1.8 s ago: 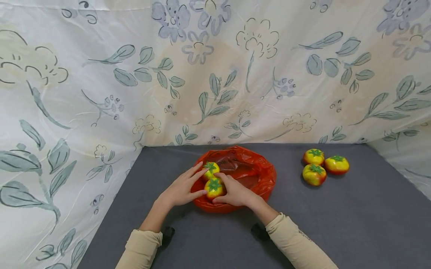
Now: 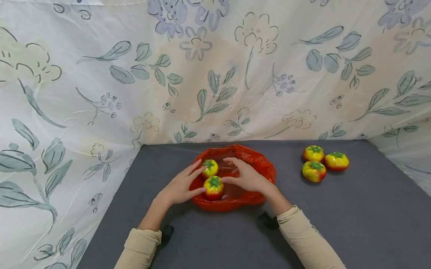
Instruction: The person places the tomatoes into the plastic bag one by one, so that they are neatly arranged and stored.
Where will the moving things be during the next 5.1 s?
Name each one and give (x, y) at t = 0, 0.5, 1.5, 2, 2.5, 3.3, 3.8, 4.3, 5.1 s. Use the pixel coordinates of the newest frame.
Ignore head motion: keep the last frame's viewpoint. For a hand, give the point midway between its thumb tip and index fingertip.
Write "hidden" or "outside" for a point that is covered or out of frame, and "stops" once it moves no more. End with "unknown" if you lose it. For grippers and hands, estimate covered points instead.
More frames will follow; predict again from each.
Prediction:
right hand: (224, 171) (238, 155) (266, 140) (284, 135) (297, 131) (318, 133) (328, 138) (332, 148) (333, 153)

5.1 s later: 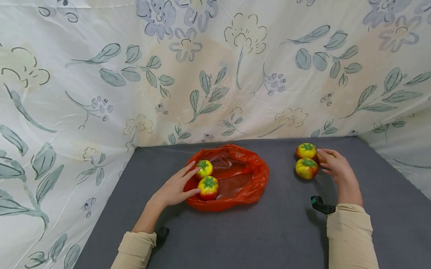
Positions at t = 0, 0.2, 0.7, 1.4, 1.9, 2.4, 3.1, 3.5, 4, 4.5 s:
yellow-red tomato: (306, 168) (306, 168) (306, 168) (307, 168) (307, 169) (307, 165) (308, 160) (307, 157) (305, 155) (298, 155)
right hand: (324, 149) (321, 151) (315, 156) (309, 162) (310, 162) (310, 158) (312, 153) (312, 151) (310, 148) (302, 148)

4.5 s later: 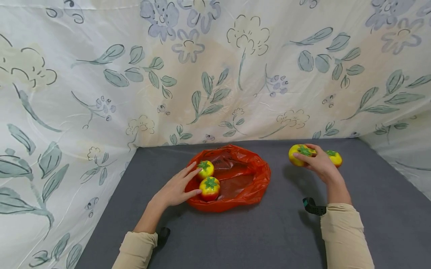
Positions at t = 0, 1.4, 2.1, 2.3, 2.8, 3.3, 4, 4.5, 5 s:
yellow-red tomato: (300, 155) (280, 150) (269, 149) (267, 148) (259, 149) (253, 151) (247, 152) (241, 154) (234, 157)
right hand: (303, 149) (284, 142) (272, 141) (269, 141) (261, 142) (255, 144) (247, 146) (241, 148) (234, 152)

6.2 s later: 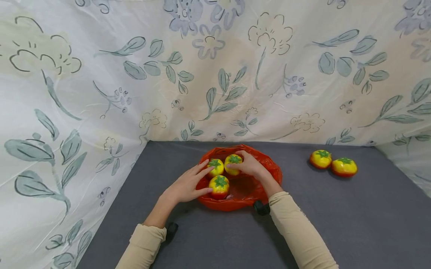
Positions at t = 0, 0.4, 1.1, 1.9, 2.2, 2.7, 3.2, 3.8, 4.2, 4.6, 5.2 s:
right hand: (233, 159) (233, 161) (232, 163) (246, 152) (252, 149) (269, 139) (288, 133) (311, 131) (321, 131) (334, 130) (347, 132)

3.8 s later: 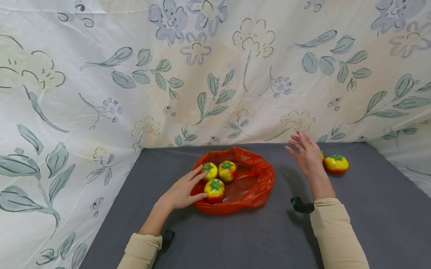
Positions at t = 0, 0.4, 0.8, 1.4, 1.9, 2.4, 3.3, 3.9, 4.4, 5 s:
right hand: (300, 131) (311, 131) (323, 129) (336, 131) (348, 135) (363, 137) (370, 151) (363, 153) (349, 155) (340, 155)

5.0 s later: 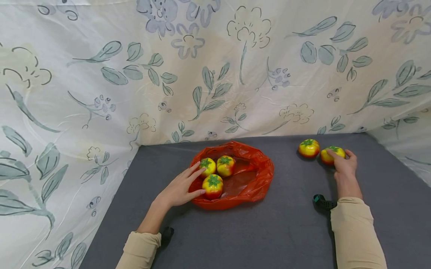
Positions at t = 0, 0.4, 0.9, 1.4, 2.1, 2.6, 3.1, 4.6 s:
yellow-red tomato: (333, 155) (333, 156) (337, 155) (341, 149) (342, 138) (335, 132) (325, 128) (293, 129)
right hand: (341, 149) (340, 150) (345, 150) (349, 145) (350, 135) (342, 127) (333, 123) (298, 123)

